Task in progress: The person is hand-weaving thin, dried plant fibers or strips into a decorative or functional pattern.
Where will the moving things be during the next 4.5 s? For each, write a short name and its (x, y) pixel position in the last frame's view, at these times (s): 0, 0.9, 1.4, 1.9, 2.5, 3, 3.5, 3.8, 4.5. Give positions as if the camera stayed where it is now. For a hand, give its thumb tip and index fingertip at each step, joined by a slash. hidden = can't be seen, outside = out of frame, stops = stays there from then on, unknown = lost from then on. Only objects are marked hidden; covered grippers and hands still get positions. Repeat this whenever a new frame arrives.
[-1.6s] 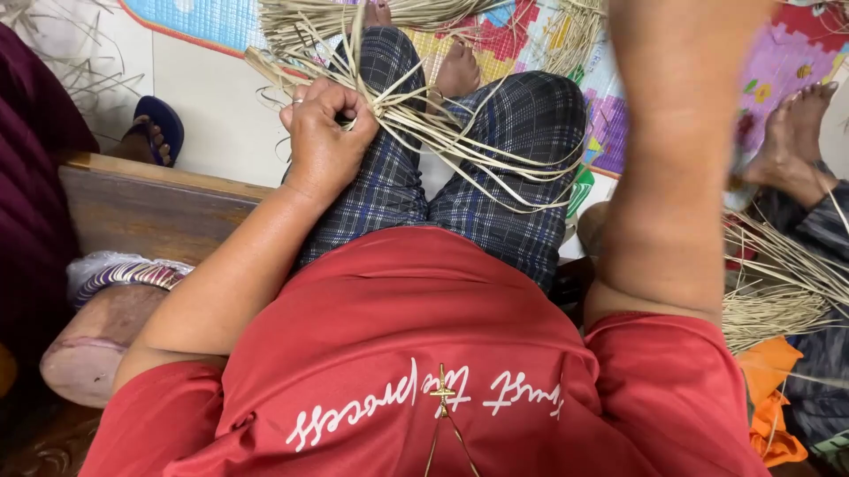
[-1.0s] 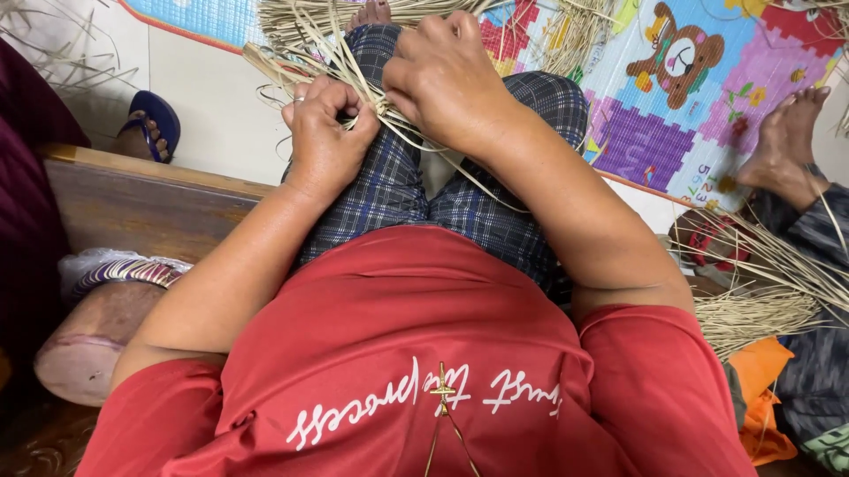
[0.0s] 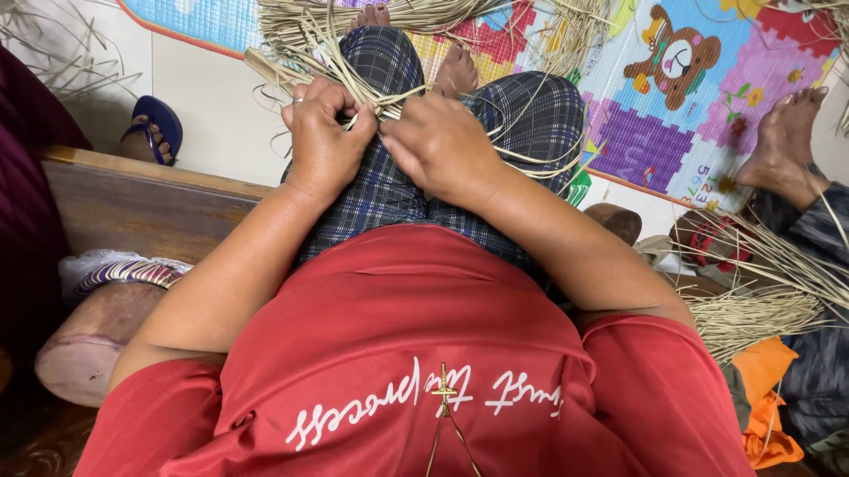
partly woven bundle of dried fiber strips: (377, 109) (378, 106) (377, 101) (369, 98) (363, 98) (347, 104) (342, 113) (345, 109) (351, 106)
left hand: (366, 109)/(355, 124) (372, 111)/(359, 121) (371, 108)/(353, 122) (370, 105)/(344, 120) (352, 103)/(340, 105) (340, 114)/(330, 97) (339, 118)/(330, 108) (341, 117)/(334, 105) (348, 114)/(338, 99)
right hand: (396, 142)/(384, 116) (398, 149)/(382, 122) (431, 199)/(431, 201) (501, 80)/(498, 90) outside outside (485, 5)/outside outside outside

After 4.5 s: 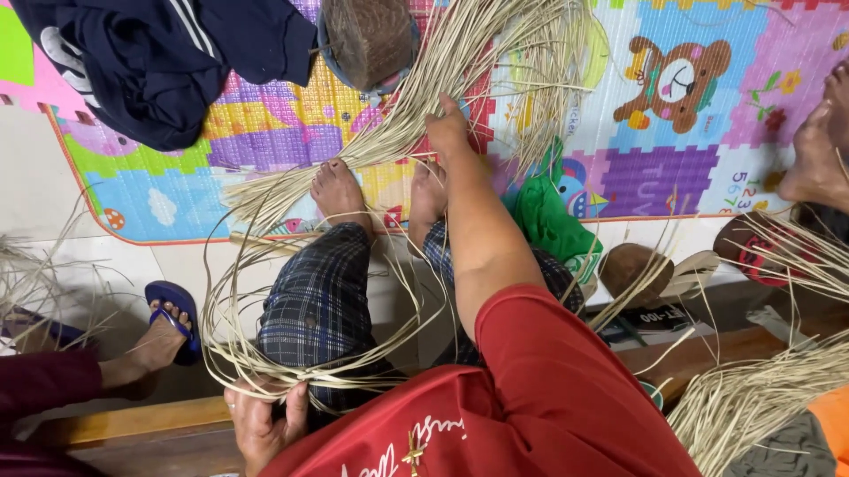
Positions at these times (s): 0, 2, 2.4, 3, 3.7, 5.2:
partly woven bundle of dried fiber strips: (302, 376) (340, 395) (348, 393) (336, 420) outside (346, 414)
single long dried fiber strip: (444, 95) hidden hidden outside outside hidden
left hand: (302, 382)/(286, 384) (346, 395)/(319, 410) (348, 396)/(327, 408) (350, 408)/(321, 411) outside (319, 405)/(316, 421)

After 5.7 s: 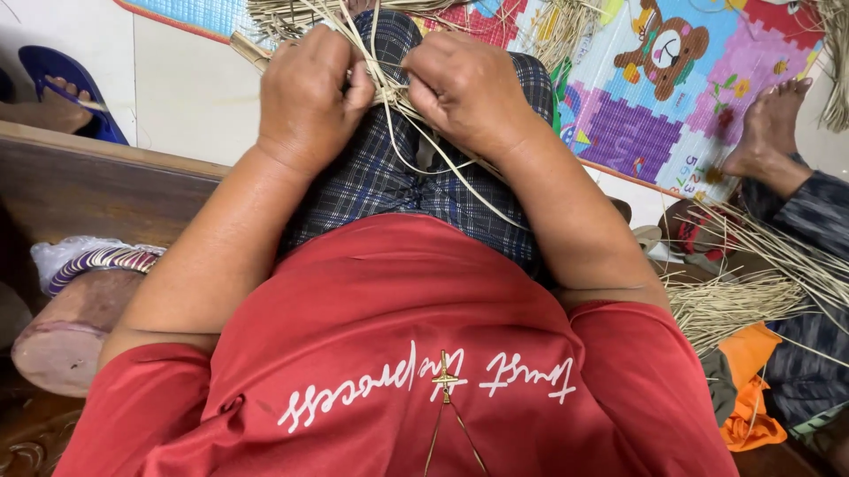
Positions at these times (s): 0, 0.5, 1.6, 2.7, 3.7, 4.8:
single long dried fiber strip: hidden (358, 32) hidden hidden (407, 27) (368, 64)
left hand: (349, 62)/(345, 66) (260, 35)/(260, 43) outside outside/(392, 2) (270, 34)/(289, 30) (365, 63)/(360, 62)
right hand: (418, 76)/(413, 72) (450, 47)/(448, 51) unknown

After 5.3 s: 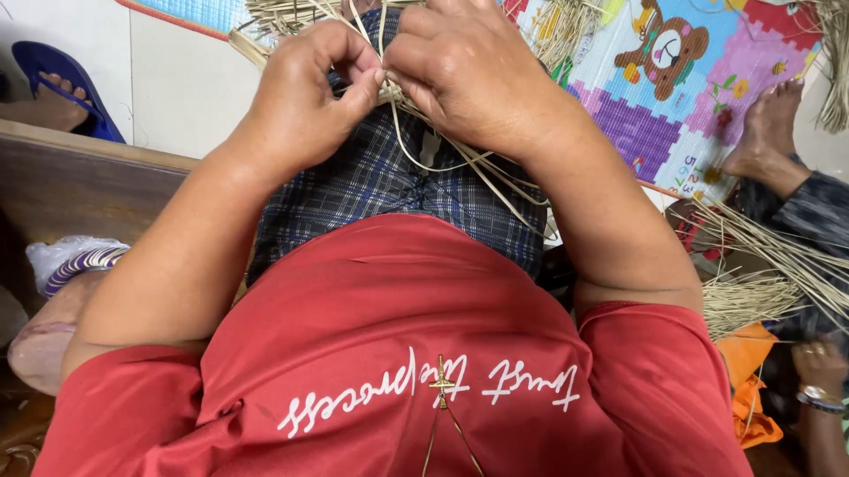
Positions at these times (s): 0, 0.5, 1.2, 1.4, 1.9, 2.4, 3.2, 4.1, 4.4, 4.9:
single long dried fiber strip: (383, 69) (395, 80) (427, 62) (431, 60) hidden hidden hidden hidden hidden hidden
left hand: (374, 76)/(368, 78) (373, 89)/(368, 94) (367, 88)/(364, 104) (371, 88)/(366, 104) (372, 85)/(366, 99) (374, 80)/(364, 98) (379, 78)/(374, 94) stops
right hand: (394, 79)/(399, 68) (416, 81)/(416, 76) (474, 50)/(471, 49) (510, 24)/(510, 19) (395, 68)/(386, 67) (393, 79)/(395, 75) (401, 124)/(408, 122) (412, 109)/(409, 124) (409, 114)/(412, 120) (404, 88)/(386, 80)

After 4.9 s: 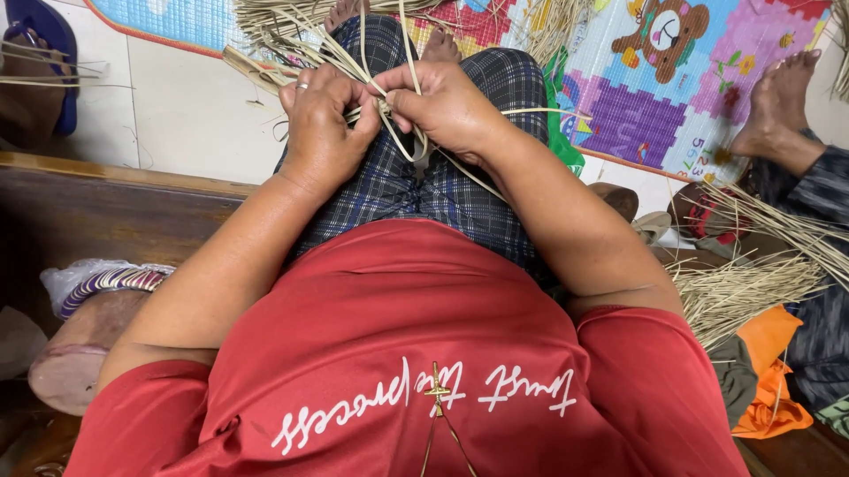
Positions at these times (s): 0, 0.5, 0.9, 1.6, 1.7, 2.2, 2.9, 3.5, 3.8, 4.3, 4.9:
left hand: (368, 99)/(362, 109) (362, 100)/(361, 109) (364, 98)/(362, 108) (371, 101)/(361, 112) (369, 98)/(360, 114) (368, 102)/(357, 122) (370, 97)/(363, 110) (377, 101)/(357, 118) (380, 104)/(364, 118) stops
right hand: (389, 100)/(371, 94) (399, 92)/(394, 75) (396, 101)/(401, 99) (398, 123)/(388, 112) (453, 43)/(452, 45) (498, 5)/outside (397, 150)/(390, 122) (399, 146)/(384, 116) (396, 149)/(388, 118) (400, 87)/(388, 85) (393, 87)/(392, 86)

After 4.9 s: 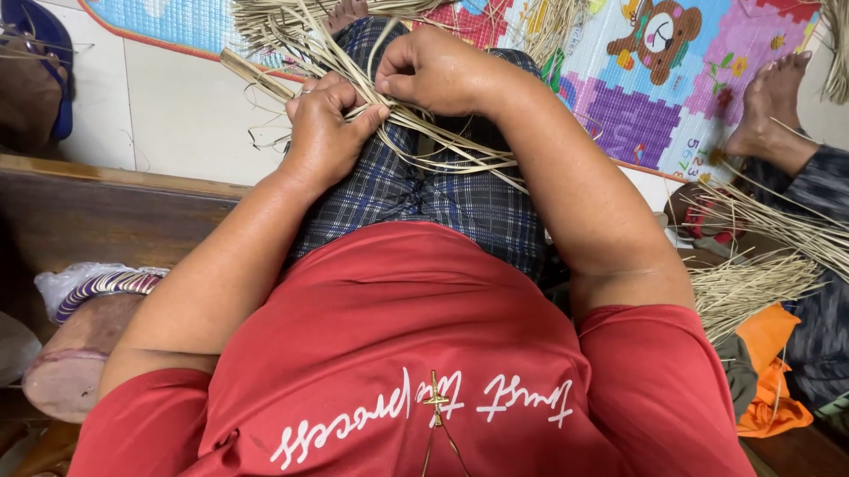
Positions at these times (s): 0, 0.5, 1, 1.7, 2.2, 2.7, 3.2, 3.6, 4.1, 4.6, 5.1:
partly woven bundle of dried fiber strips: (385, 106) (383, 106) (381, 107) (379, 104) (378, 105) (378, 107) (372, 108) (368, 105) stops
left hand: (381, 112)/(364, 122) (381, 111)/(366, 123) (381, 112)/(373, 115) (381, 109)/(371, 116) (381, 112)/(372, 117) (383, 116)/(368, 119) (383, 120)/(371, 118) (374, 115)/(353, 123) (355, 86)/(348, 97) (342, 70)/(327, 100) (350, 80)/(344, 90)
right hand: (390, 90)/(388, 89) (385, 85)/(385, 89) (384, 87)/(382, 88) (380, 92)/(375, 88) (383, 99)/(375, 92) (382, 101)/(369, 95) (377, 103)/(370, 97) stops

